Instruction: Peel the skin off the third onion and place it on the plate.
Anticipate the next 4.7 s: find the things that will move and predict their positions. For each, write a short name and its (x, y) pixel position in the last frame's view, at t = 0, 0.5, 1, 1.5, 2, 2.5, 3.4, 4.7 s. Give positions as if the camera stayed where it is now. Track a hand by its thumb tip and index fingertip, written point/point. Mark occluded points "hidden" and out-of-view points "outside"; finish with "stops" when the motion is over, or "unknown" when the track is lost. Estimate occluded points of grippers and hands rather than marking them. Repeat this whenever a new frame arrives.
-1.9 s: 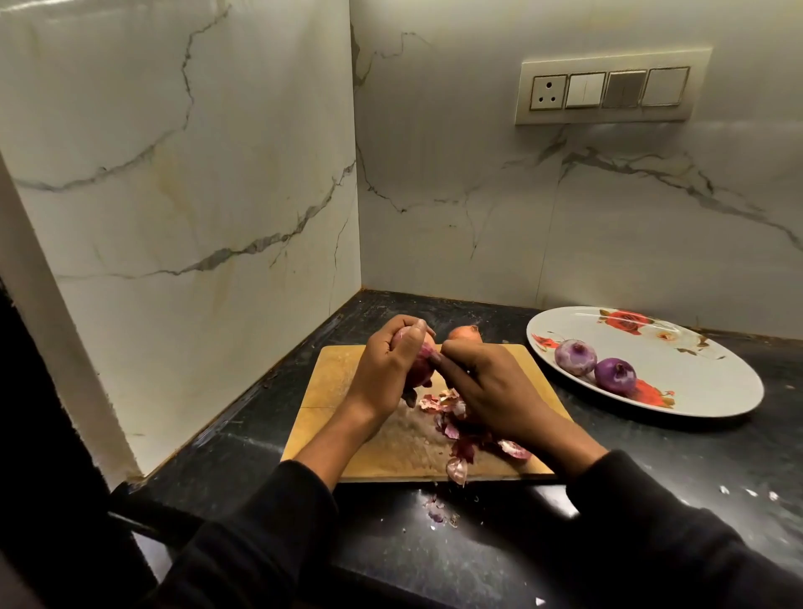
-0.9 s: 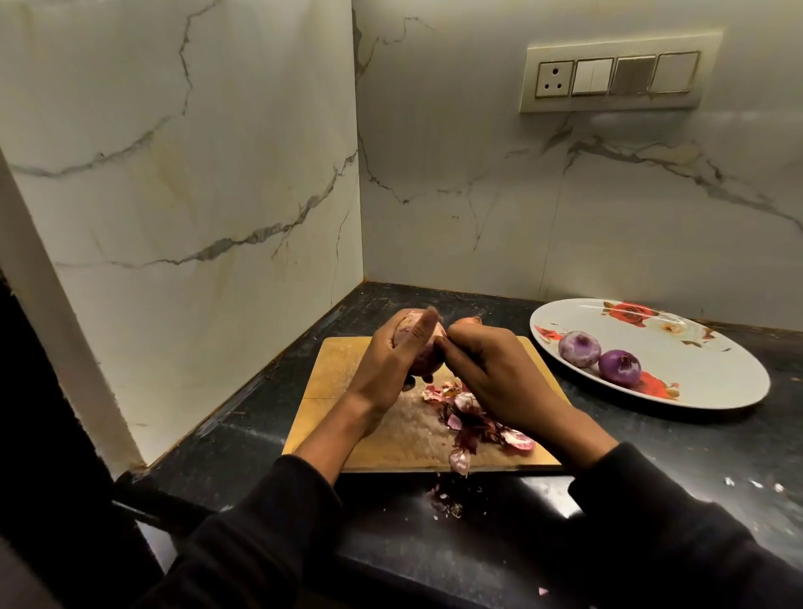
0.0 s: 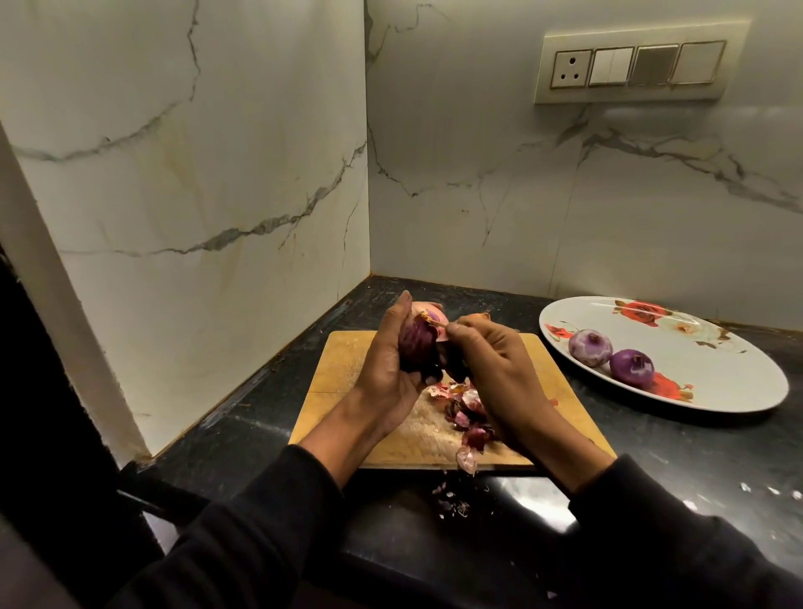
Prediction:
red onion: (423, 333) (412, 334) (426, 338) (437, 332) (443, 337) (449, 342) (438, 338) (452, 338)
left hand: (416, 297)/(451, 319) (406, 289)/(421, 320) (430, 300)/(437, 324) (442, 323)/(445, 305) (470, 370)/(456, 309) (457, 369)/(456, 316) (456, 330)/(447, 306) (474, 362)/(460, 313)
right hand: (449, 319)/(445, 358) (442, 348)/(449, 336) (441, 340)/(449, 350) (450, 326)/(455, 347) (467, 327)/(472, 357) (465, 333)/(470, 360) (476, 310)/(466, 326) (487, 323)/(474, 322)

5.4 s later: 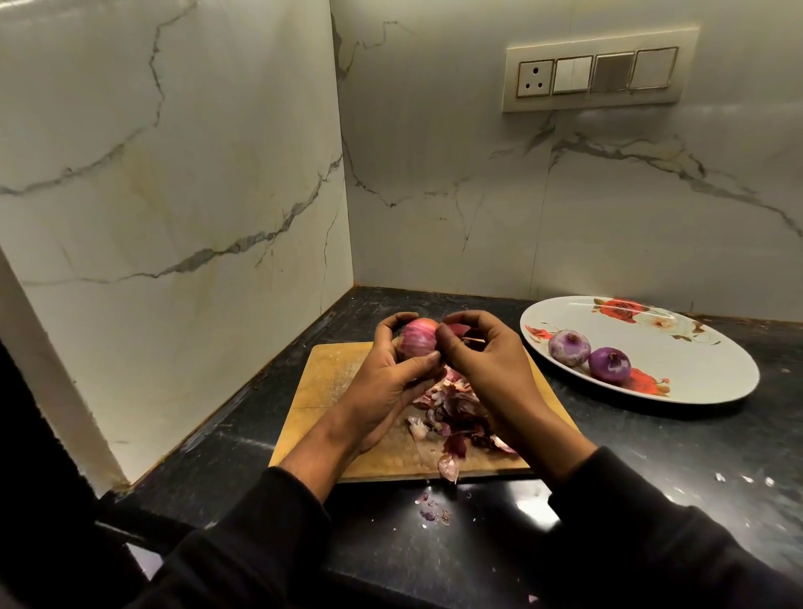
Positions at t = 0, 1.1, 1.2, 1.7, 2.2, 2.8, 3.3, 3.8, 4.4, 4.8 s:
left hand: (437, 362)/(424, 318) (434, 349)/(436, 328) (435, 351)/(436, 328) (439, 353)/(435, 322) (442, 354)/(434, 319) (450, 363)/(434, 324) (445, 368)/(426, 320) (449, 380)/(430, 324) (446, 370)/(430, 319) (446, 364)/(422, 325)
right hand: (441, 331)/(444, 325) (444, 333)/(444, 324) (446, 334)/(444, 326) (455, 330)/(454, 325) (454, 330)/(449, 335) (454, 332)/(454, 325) (443, 331)/(441, 328) (447, 336)/(440, 339) (456, 326)/(451, 331) (448, 331)/(438, 337)

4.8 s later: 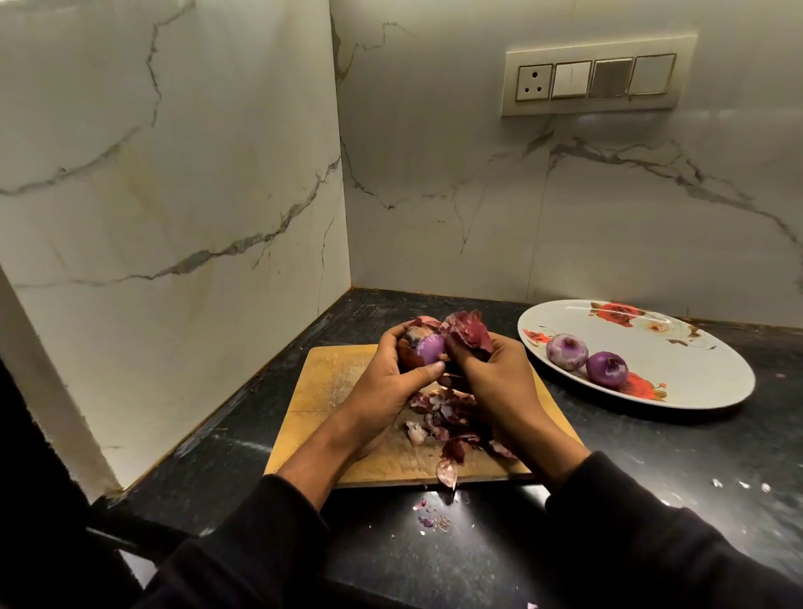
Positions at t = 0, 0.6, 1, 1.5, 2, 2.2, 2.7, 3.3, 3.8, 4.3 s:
red onion: (422, 345) (430, 343) (412, 337) (383, 331) (409, 344) (421, 347) (425, 351) stops
left hand: (445, 368)/(420, 328) (441, 359)/(434, 332) (412, 335)/(414, 322) (370, 312)/(379, 315) (411, 331)/(410, 320) (429, 344)/(420, 327) (428, 343)/(421, 341) (428, 344)/(422, 338) (428, 343)/(424, 341) (434, 350)/(426, 339)
right hand: (447, 335)/(437, 341) (468, 327)/(466, 333) (485, 332)/(478, 333) (477, 359)/(453, 332) (453, 330)/(449, 324) (442, 333)/(448, 312) (451, 338)/(442, 331) (451, 332)/(447, 330) (448, 341)/(446, 341) (457, 336)/(456, 335)

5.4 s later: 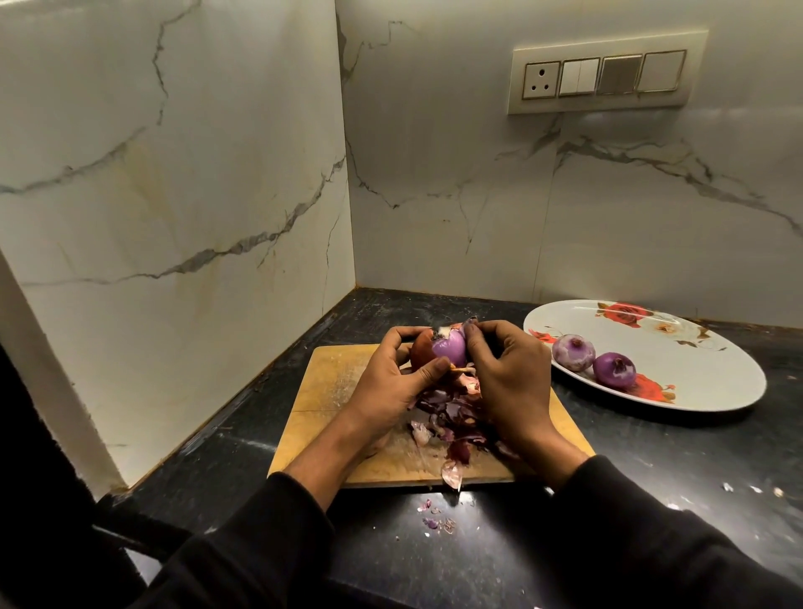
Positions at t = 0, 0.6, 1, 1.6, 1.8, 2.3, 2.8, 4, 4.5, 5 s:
red onion: (439, 350) (440, 348) (437, 345) (443, 342) (428, 334) (415, 331) (427, 346) (431, 347) (431, 350) (430, 340)
left hand: (446, 368)/(432, 335) (446, 371)/(436, 333) (443, 365)/(439, 325) (427, 344)/(432, 315) (413, 333)/(420, 312) (402, 326)/(408, 316) (423, 339)/(426, 324) (419, 335)/(426, 327) (452, 364)/(435, 323) (428, 340)/(438, 327)
right hand: (469, 326)/(466, 323) (464, 322)/(456, 327) (467, 325)/(455, 326) (482, 329)/(470, 333) (484, 338)/(473, 338) (449, 339)/(449, 344) (453, 338)/(447, 325) (459, 331)/(449, 331) (459, 332)/(454, 329) (475, 328)/(458, 339)

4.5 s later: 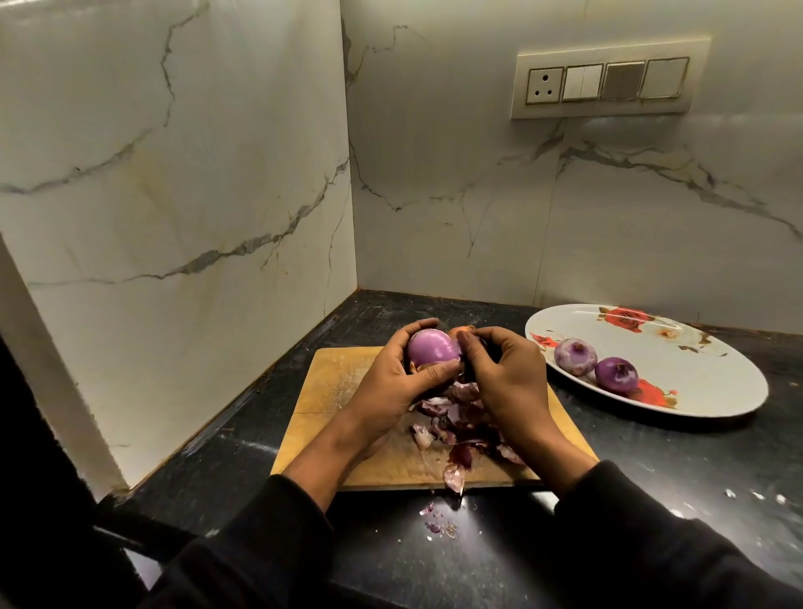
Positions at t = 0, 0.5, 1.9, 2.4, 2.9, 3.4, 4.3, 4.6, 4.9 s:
red onion: (434, 353) (433, 343) (433, 364) (430, 356) (436, 368) (443, 369) (422, 359) (420, 357) (423, 365)
left hand: (455, 367)/(438, 326) (432, 343)/(441, 330) (458, 378)/(432, 326) (456, 365)/(432, 332) (462, 391)/(441, 341) (463, 392)/(448, 341) (451, 369)/(427, 332) (443, 358)/(418, 330) (445, 350)/(428, 336)
right hand: (462, 335)/(457, 332) (477, 331)/(461, 342) (457, 339)/(450, 337) (456, 336)/(450, 341) (456, 342)/(455, 352) (468, 339)/(466, 354) (492, 335)/(472, 337) (456, 345)/(449, 334) (446, 353)/(448, 353)

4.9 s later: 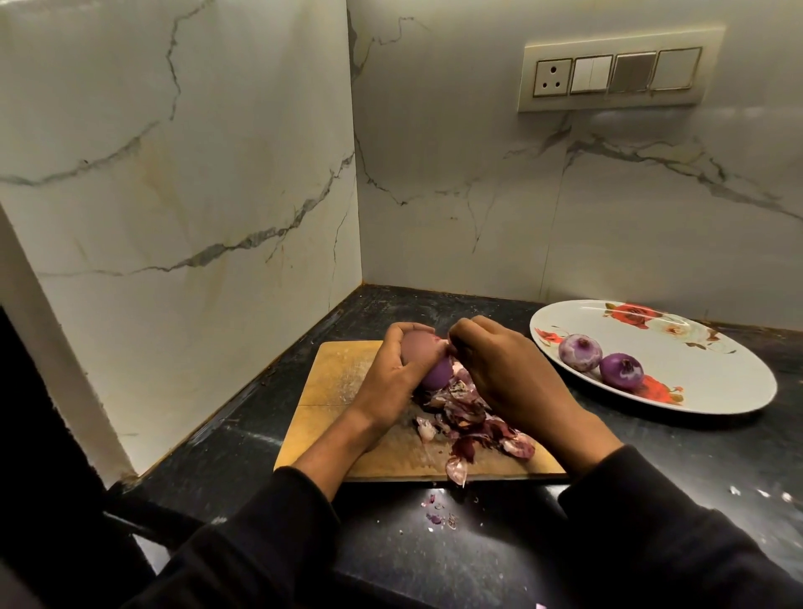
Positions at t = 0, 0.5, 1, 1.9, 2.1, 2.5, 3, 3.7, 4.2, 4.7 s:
left hand: (448, 344)/(432, 330) (442, 346)/(435, 331) (441, 347)/(436, 332) (443, 345)/(435, 331) (439, 342)/(433, 330) (432, 337)/(418, 326) (433, 333)/(431, 341) (427, 326)/(444, 346) (432, 333)/(431, 341) (410, 330)/(425, 328)
right hand: (450, 347)/(452, 347) (449, 332)/(452, 354) (449, 330)/(446, 353) (452, 343)/(442, 346) (449, 339)/(442, 344) (453, 348)/(448, 343) (453, 350)/(447, 340) (452, 349)/(443, 335) (460, 339)/(455, 335) (478, 337)/(475, 337)

